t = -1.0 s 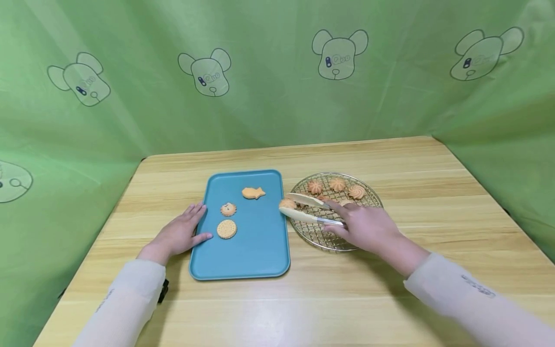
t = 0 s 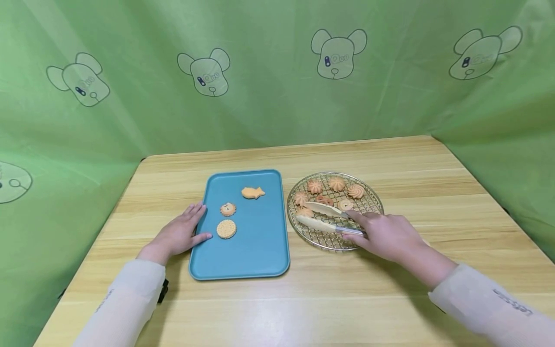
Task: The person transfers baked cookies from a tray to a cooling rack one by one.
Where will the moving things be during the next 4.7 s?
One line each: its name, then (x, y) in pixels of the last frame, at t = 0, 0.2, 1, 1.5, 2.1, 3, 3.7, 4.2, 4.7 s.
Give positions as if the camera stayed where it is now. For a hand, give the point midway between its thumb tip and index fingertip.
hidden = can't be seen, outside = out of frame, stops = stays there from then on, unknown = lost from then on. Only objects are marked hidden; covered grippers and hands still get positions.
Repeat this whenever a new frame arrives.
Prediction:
metal tongs with cream tips: (340, 222) (340, 222) (337, 218) (325, 218) (305, 217) (274, 227) (263, 232) (257, 232) (257, 231)
right hand: (358, 222) (358, 223) (355, 218) (344, 217) (321, 216) (291, 226) (280, 230) (275, 231) (274, 230)

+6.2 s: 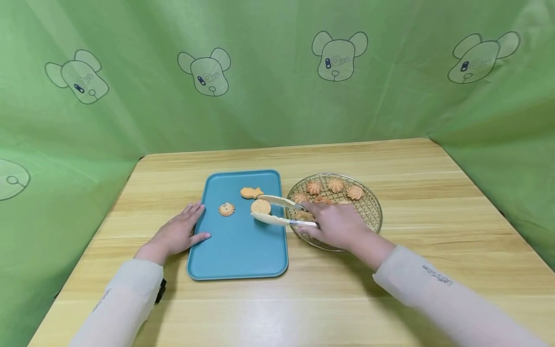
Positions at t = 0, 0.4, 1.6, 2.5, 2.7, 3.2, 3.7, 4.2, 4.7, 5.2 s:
metal tongs with cream tips: (296, 214) (310, 213) (348, 212) (364, 220) (364, 221) (364, 222) (360, 219) (342, 215) (321, 211) (300, 209)
flat round biscuit: (260, 208) (275, 205) (311, 202) (326, 213) (326, 217) stops
right hand: (313, 215) (327, 213) (365, 212) (380, 219) (381, 221) (381, 223) (377, 219) (359, 215) (338, 210) (318, 208)

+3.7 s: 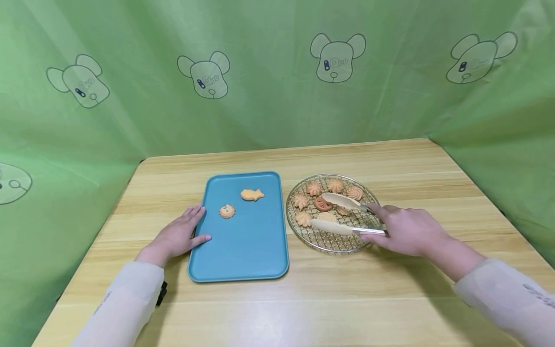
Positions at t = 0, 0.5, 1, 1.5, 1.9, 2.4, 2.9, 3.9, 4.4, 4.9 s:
metal tongs with cream tips: (360, 220) (343, 216) (321, 212) (300, 210) (284, 212) (264, 216) (256, 217) (256, 215) (256, 215) (261, 211)
right hand: (377, 219) (359, 215) (338, 211) (318, 209) (302, 211) (283, 215) (275, 216) (273, 214) (273, 214) (279, 210)

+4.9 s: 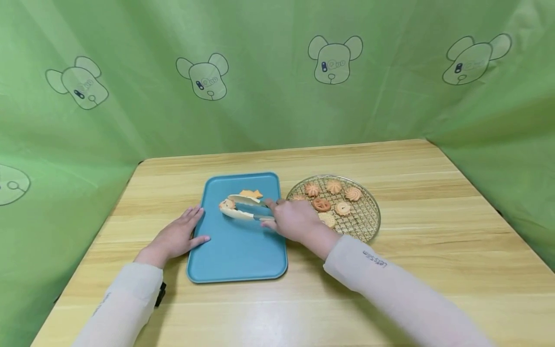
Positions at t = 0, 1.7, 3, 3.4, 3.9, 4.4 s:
metal tongs with cream tips: (259, 211) (319, 202) (356, 219) (360, 228) (360, 235) (361, 238)
chocolate chip cookie: (227, 205) (281, 195) (314, 212) (316, 223) (316, 232) (316, 235)
right hand: (277, 211) (337, 204) (375, 219) (378, 228) (379, 235) (379, 238)

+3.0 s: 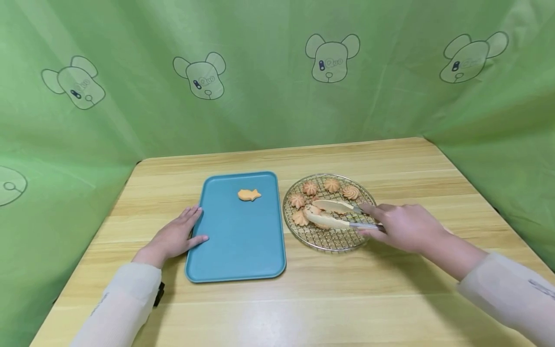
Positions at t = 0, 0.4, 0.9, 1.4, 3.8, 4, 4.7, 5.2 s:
metal tongs with cream tips: (354, 218) (358, 227) (358, 233) (359, 236) (295, 199) (291, 199) (276, 197) (273, 196)
chocolate chip cookie: (312, 211) (314, 222) (314, 230) stops
right hand: (372, 218) (376, 227) (376, 234) (376, 236) (312, 198) (308, 198) (295, 196) (290, 196)

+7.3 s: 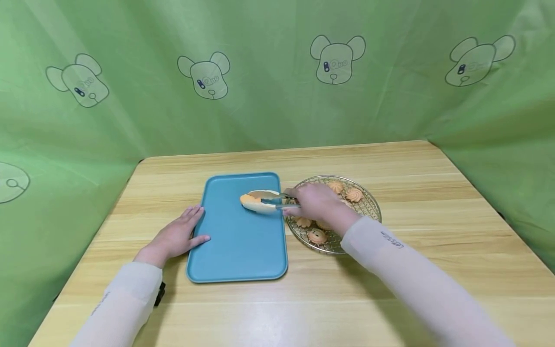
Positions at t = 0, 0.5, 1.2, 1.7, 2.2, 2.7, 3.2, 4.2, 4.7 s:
metal tongs with cream tips: (280, 201) (293, 201) (323, 199) (342, 200) (367, 205) (385, 211) (392, 215) (394, 219) (389, 211)
fish-shaped cookie: (251, 200) (259, 198) (285, 195) (303, 197) (325, 202) (342, 210) (348, 218) (352, 223) (355, 228)
right hand: (297, 201) (311, 201) (340, 198) (359, 201) (385, 206) (405, 213) (412, 217) (414, 220) (408, 213)

